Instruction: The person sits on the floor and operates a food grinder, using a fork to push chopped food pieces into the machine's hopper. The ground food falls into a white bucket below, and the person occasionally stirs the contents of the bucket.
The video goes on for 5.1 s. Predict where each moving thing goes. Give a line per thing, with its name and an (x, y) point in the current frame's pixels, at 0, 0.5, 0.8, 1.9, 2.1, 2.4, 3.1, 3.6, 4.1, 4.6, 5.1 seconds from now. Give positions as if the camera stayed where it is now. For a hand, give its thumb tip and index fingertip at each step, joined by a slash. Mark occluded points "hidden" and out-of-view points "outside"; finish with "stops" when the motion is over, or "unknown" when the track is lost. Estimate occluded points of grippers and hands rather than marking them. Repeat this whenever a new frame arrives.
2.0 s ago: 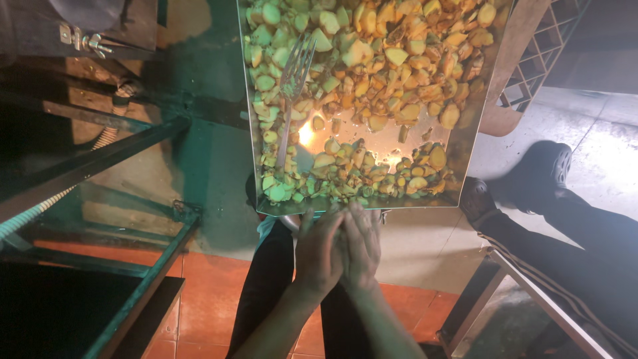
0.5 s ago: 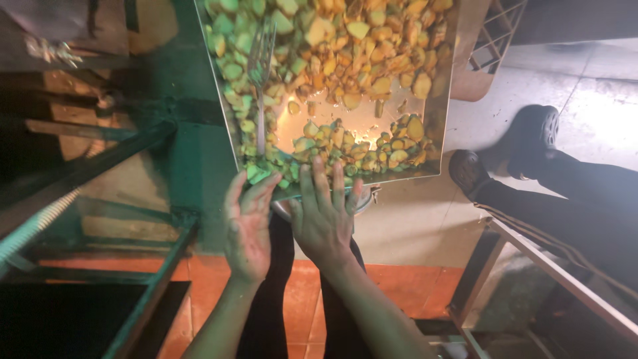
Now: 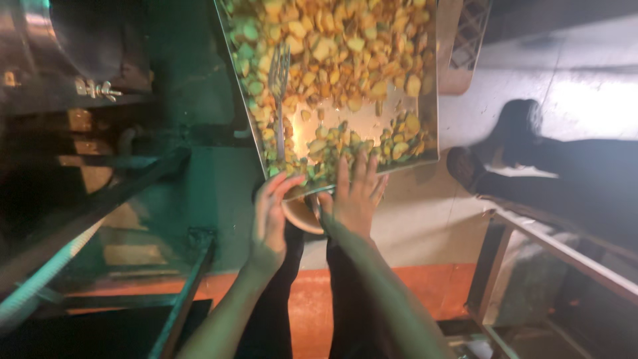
metal fork: (280, 105) (280, 105) (280, 105) (280, 105) (280, 105) (280, 105) (280, 105) (259, 148) (321, 247) (340, 260) (324, 242)
left hand: (277, 204)/(282, 174) (370, 211)/(369, 161) (363, 208)/(358, 163) (345, 218)/(335, 184) (348, 221)/(347, 190) (282, 199)/(281, 176) (251, 38)/(234, 12) (274, 165)/(277, 158) (325, 234)/(332, 249) (270, 198)/(271, 201) (306, 144)/(307, 107)
right hand: (318, 193)/(343, 159) (369, 240)/(372, 230) (310, 215)/(309, 210) (311, 195)/(309, 198) (340, 235)/(341, 231) (339, 230)/(344, 224) (312, 189)/(318, 171) (277, 182)/(280, 177) (319, 305)/(324, 300) (344, 264)/(343, 259) (328, 260)/(325, 253)

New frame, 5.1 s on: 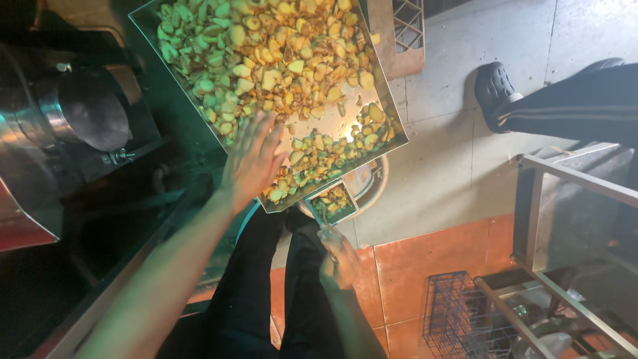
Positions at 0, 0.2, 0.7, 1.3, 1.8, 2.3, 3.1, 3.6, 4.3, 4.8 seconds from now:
left hand: (288, 154)/(278, 122) (288, 162)/(278, 130) (287, 159)/(280, 135) (288, 160)/(281, 138) (287, 160)/(282, 140) (288, 160)/(282, 141) (287, 160)/(282, 141) (288, 160)/(282, 142) (286, 160)/(281, 142) (232, 103)/(204, 66)
right hand: (332, 251)/(327, 245) (334, 261)/(330, 255) (328, 255)/(326, 248) (329, 252)/(328, 245) (335, 253)/(333, 253) (331, 259)/(332, 252) (332, 265)/(329, 260) (328, 255)/(325, 248) stops

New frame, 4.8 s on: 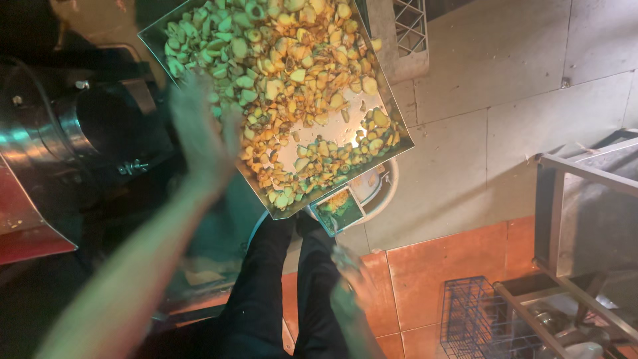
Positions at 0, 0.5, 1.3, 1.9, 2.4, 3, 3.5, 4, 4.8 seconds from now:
metal fork: (334, 243) (342, 256) (340, 252) (331, 244) (342, 237) (366, 241) (321, 171) (321, 170) (314, 166)
right hand: (340, 260)/(338, 254) (340, 300)/(341, 293) (343, 303)/(346, 293) (322, 265)/(325, 264) (328, 257)/(327, 252) (406, 268)/(409, 259) (346, 208)/(346, 208) (346, 199)/(351, 199) (340, 193)/(344, 197)

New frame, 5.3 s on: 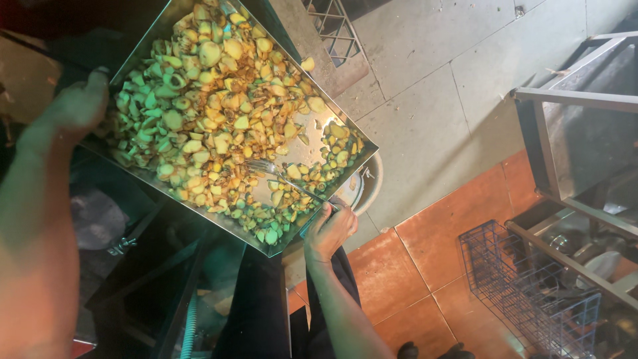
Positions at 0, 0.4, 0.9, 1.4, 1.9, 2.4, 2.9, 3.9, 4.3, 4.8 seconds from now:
metal fork: (289, 182) (363, 207) (344, 245) (320, 242) (312, 246) (333, 255) (346, 264) (351, 258) (337, 264) (349, 263)
left hand: (98, 71)/(97, 92) (98, 64)/(103, 87) (90, 60)/(76, 56) (84, 65)/(71, 57) (79, 69)/(67, 58) (87, 73)/(77, 57) (88, 80)/(81, 60) (86, 75)/(99, 87) (89, 87)/(91, 87) (80, 85)/(81, 74)
right hand: (326, 203)/(332, 203) (409, 234)/(411, 231) (353, 256)/(350, 243) (328, 257)/(321, 250) (315, 270)/(315, 268) (335, 276)/(332, 272) (365, 298)/(367, 296) (369, 276)/(364, 268) (338, 285)/(338, 278) (369, 302)/(366, 294)

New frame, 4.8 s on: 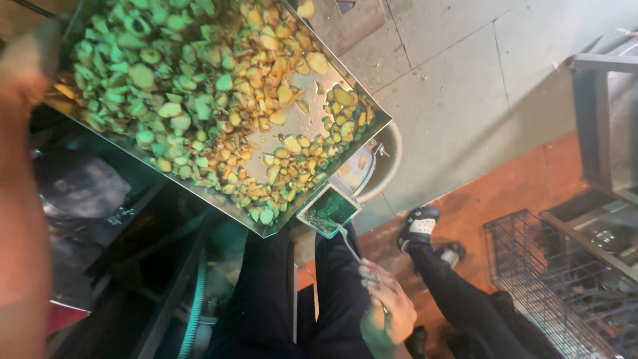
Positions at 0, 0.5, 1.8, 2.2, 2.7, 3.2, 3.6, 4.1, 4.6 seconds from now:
metal fork: (352, 249) (354, 248) (332, 223) (336, 220) (341, 252) (354, 248) (320, 231) (341, 245) (348, 249)
left hand: (68, 41)/(70, 29) (51, 43)/(52, 19) (69, 54)/(68, 44) (69, 57)/(67, 49) (64, 46)/(63, 41) (57, 43)/(58, 41) (60, 39)/(60, 39) (58, 35)/(58, 37) (50, 27)/(51, 33)
right hand: (371, 294)/(369, 285) (376, 282)/(375, 274) (341, 238)/(338, 232) (341, 241)/(343, 228) (353, 291)/(361, 288) (375, 279)/(378, 271) (331, 253)/(326, 239) (342, 250)/(338, 244) (367, 282)/(364, 280)

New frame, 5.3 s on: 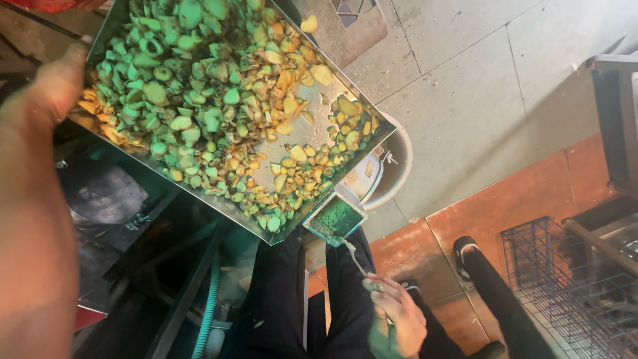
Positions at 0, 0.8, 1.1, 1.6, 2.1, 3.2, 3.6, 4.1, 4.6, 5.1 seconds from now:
metal fork: (359, 266) (357, 243) (338, 229) (333, 239) (354, 246) (359, 261) (332, 236) (339, 244) (361, 259) (359, 275)
left hand: (83, 40)/(82, 58) (91, 49)/(87, 43) (91, 52)/(87, 46) (90, 57)/(88, 52) (84, 60)/(83, 54) (77, 63)/(79, 57) (87, 75)/(89, 67) (86, 88)/(89, 78) (87, 81)/(89, 70) (78, 71)/(81, 60)
right hand: (372, 295)/(374, 291) (355, 256)/(352, 251) (347, 239)/(342, 230) (343, 251)/(338, 247) (357, 262)/(355, 258) (380, 301)/(384, 301) (345, 253)/(339, 249) (348, 261)/(342, 258) (378, 307)/(377, 296) (387, 327)/(387, 322)

